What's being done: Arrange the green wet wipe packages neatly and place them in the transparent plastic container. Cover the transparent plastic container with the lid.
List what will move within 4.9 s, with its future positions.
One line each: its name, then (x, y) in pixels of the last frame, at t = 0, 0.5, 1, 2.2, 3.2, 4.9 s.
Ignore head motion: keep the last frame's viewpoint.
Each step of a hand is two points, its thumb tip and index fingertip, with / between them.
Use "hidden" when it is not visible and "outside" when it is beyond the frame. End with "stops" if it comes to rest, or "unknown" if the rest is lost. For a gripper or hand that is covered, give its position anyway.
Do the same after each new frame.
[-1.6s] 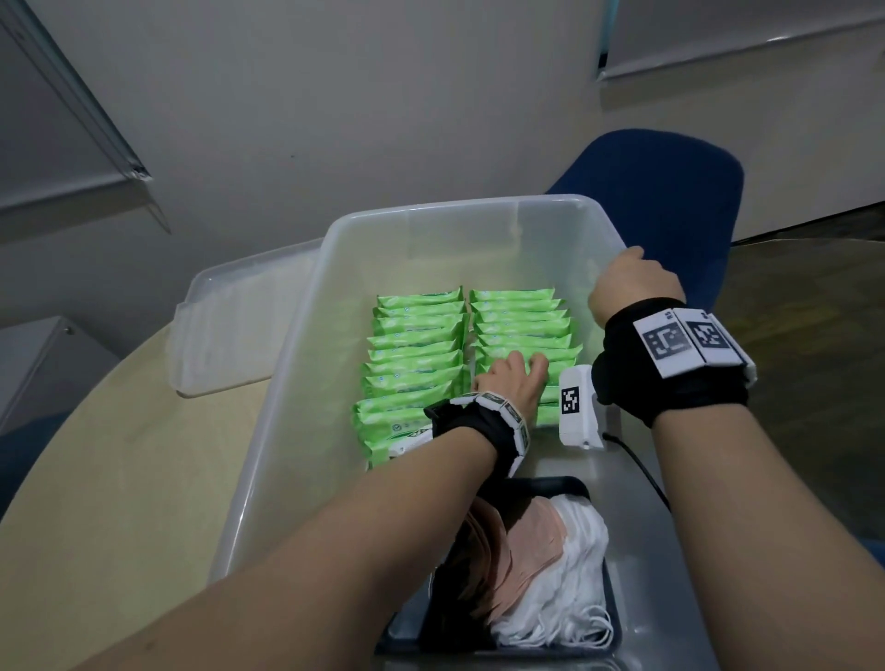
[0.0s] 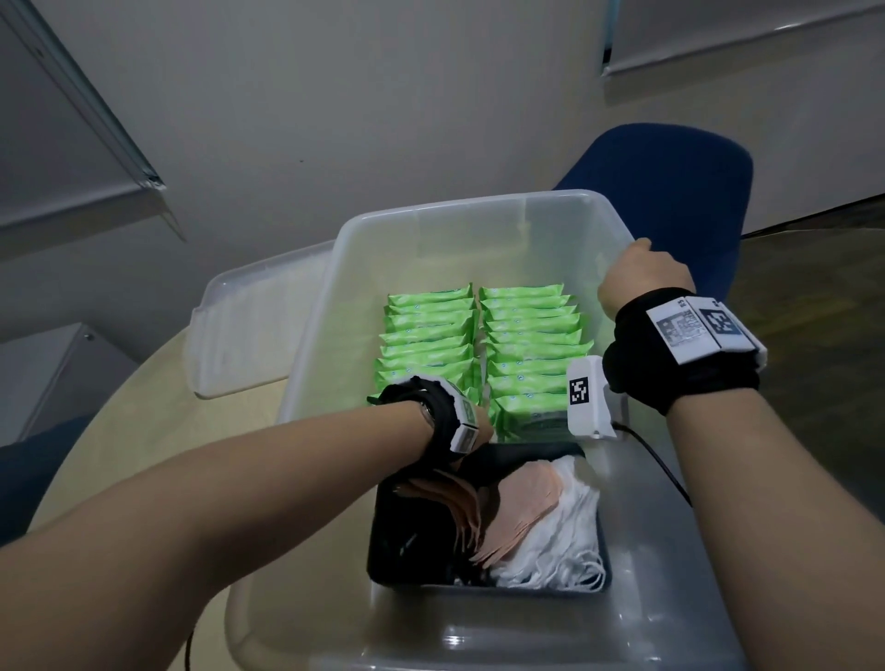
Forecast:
translucent plastic lid: (270, 321) (270, 321) (270, 321) (262, 302) (31, 191) (457, 383)
black tray of face masks: hidden (486, 534) (492, 533) (462, 500) (462, 500) hidden
right hand: (622, 284)/(647, 259) (616, 288)/(648, 255) (574, 291)/(633, 244) (540, 262)/(567, 226) (164, 220)/(137, 120) (661, 398)/(699, 399)

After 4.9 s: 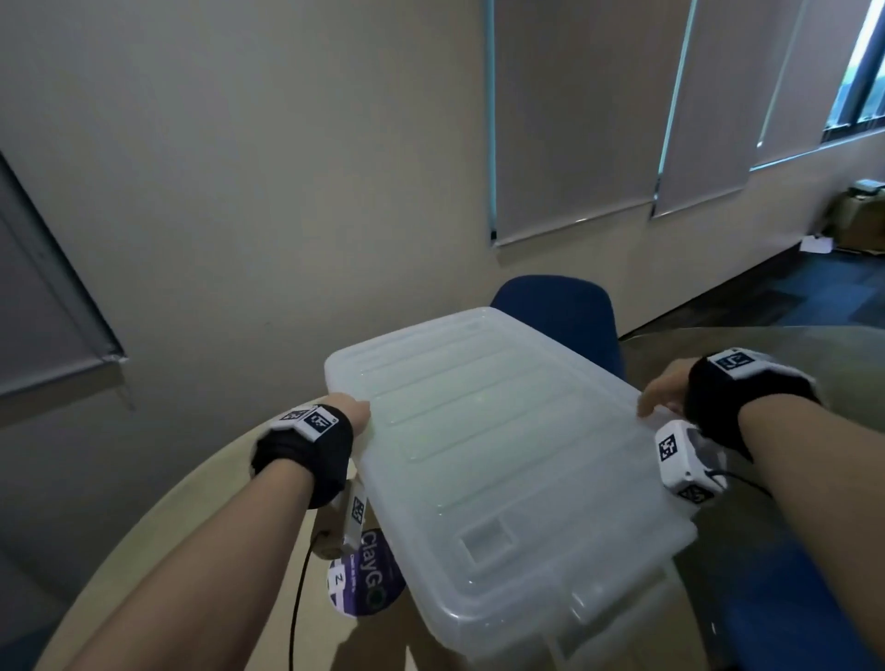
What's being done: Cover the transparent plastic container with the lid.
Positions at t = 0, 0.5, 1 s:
translucent plastic lid: (505, 457) (509, 442) (508, 433)
right hand: (644, 424)/(663, 420) (632, 406)/(640, 402) (594, 385)/(596, 378)

